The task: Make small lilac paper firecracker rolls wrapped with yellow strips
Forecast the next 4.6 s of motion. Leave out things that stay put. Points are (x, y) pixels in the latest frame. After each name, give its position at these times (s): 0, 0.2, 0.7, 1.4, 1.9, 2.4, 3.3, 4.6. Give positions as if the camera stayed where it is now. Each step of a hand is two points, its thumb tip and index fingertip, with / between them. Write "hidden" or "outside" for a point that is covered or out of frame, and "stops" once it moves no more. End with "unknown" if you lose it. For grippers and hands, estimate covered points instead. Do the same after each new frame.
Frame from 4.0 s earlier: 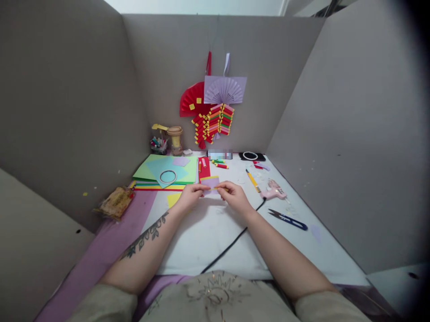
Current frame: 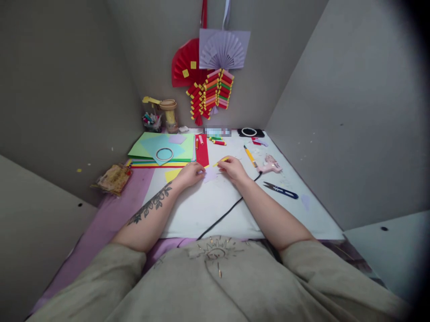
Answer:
narrow yellow paper strip: (213, 165) (210, 167) (211, 172) (208, 176) stops
right hand: (218, 164)/(220, 164) (213, 167)/(214, 167) (211, 171)/(214, 170) (209, 175)/(210, 173) (208, 176)/(210, 174) (209, 176)/(210, 175) (215, 171)/(215, 172) (210, 168)/(212, 170)

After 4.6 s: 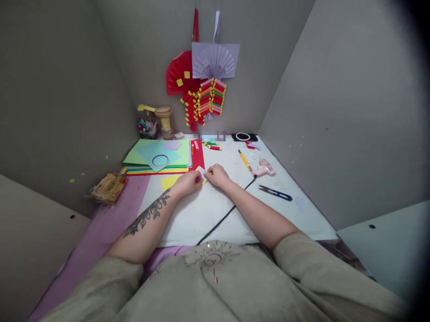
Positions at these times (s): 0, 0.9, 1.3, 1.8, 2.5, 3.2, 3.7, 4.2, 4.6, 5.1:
small lilac paper rectangle with yellow edge: (201, 174) (204, 159) (202, 160) (193, 159) (190, 156) (193, 158) (195, 158) stops
narrow yellow paper strip: (204, 181) (207, 167) (206, 166) (200, 164) (198, 161) (200, 162) (202, 163) stops
dark blue thread snips: (275, 193) (275, 193) (275, 193) (275, 193) (256, 163) (212, 169) stops
left hand: (200, 183)/(200, 180) (204, 169)/(197, 175) (201, 169)/(197, 174) (198, 167)/(197, 170) (195, 164)/(195, 165) (197, 166)/(197, 166) (198, 167)/(199, 165) (200, 167)/(201, 166) stops
right hand: (206, 173)/(208, 175) (211, 163)/(214, 167) (216, 160)/(217, 164) (240, 157)/(239, 161) (252, 164)/(252, 166) (212, 166)/(208, 170) (211, 166)/(207, 170) (212, 166)/(211, 174) (212, 165)/(209, 171) (212, 165)/(209, 171)

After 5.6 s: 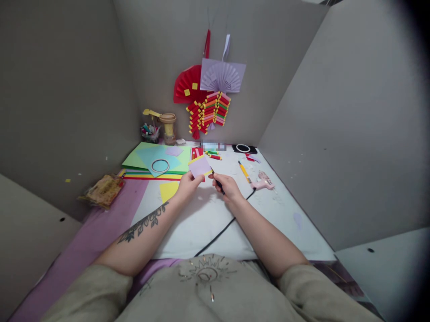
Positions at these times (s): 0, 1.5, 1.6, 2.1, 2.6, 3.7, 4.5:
small lilac paper rectangle with yellow edge: (200, 166) (207, 178) (212, 189) (208, 187) (206, 179) (178, 168) (176, 167)
narrow yellow paper strip: (207, 173) (209, 186) (212, 197) (208, 195) hidden hidden hidden
dark blue thread snips: (216, 180) (235, 182) stops
left hand: (203, 176)/(204, 175) (201, 176)/(199, 179) (205, 181)/(203, 184) (201, 179)/(202, 182) (202, 174)/(205, 177) (179, 171)/(177, 166) (177, 172)/(174, 164)
right hand: (214, 174)/(210, 179) (211, 179)/(211, 176) (211, 180)/(210, 175) (218, 178)/(218, 181) (214, 182)/(211, 182) (212, 152)/(211, 147) (192, 164)/(189, 153)

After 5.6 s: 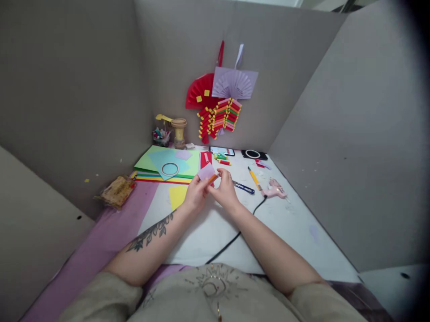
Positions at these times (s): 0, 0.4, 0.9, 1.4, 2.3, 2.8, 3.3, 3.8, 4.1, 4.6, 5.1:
small lilac paper rectangle with yellow edge: (207, 173) (210, 175) (213, 175) (209, 176) (214, 177) (214, 176) (216, 174) (215, 173) (215, 174) stops
thin orange rolling stick: (212, 180) (215, 185) (217, 183) (215, 184) (216, 181) (217, 179) (218, 178) (218, 178) (218, 181) (218, 180) (221, 181)
left hand: (209, 178)/(207, 173) (214, 184)/(213, 176) (215, 184)/(215, 179) (210, 183)/(209, 181) (213, 182)/(212, 179) (213, 183)/(213, 178) (212, 180)/(211, 175) (212, 181)/(211, 176) (214, 184)/(213, 179) stops
right hand: (206, 185)/(215, 169) (222, 181)/(222, 178) (223, 180)/(226, 179) (221, 186)/(219, 181) (220, 182)/(219, 179) (221, 181)/(221, 178) (226, 178)/(223, 176) (221, 182)/(221, 176) (221, 182)/(221, 178) stops

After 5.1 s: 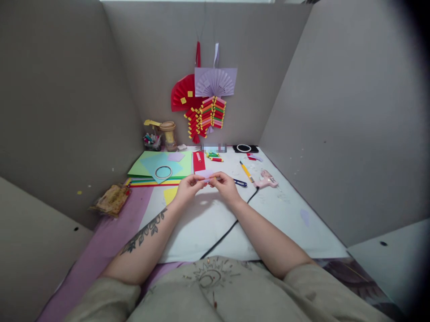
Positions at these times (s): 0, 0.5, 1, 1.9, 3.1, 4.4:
left hand: (205, 182)/(204, 180) (203, 182)/(202, 182) (205, 183)/(197, 171) (204, 184)/(205, 181) (202, 184)/(204, 180) (202, 183)/(202, 180)

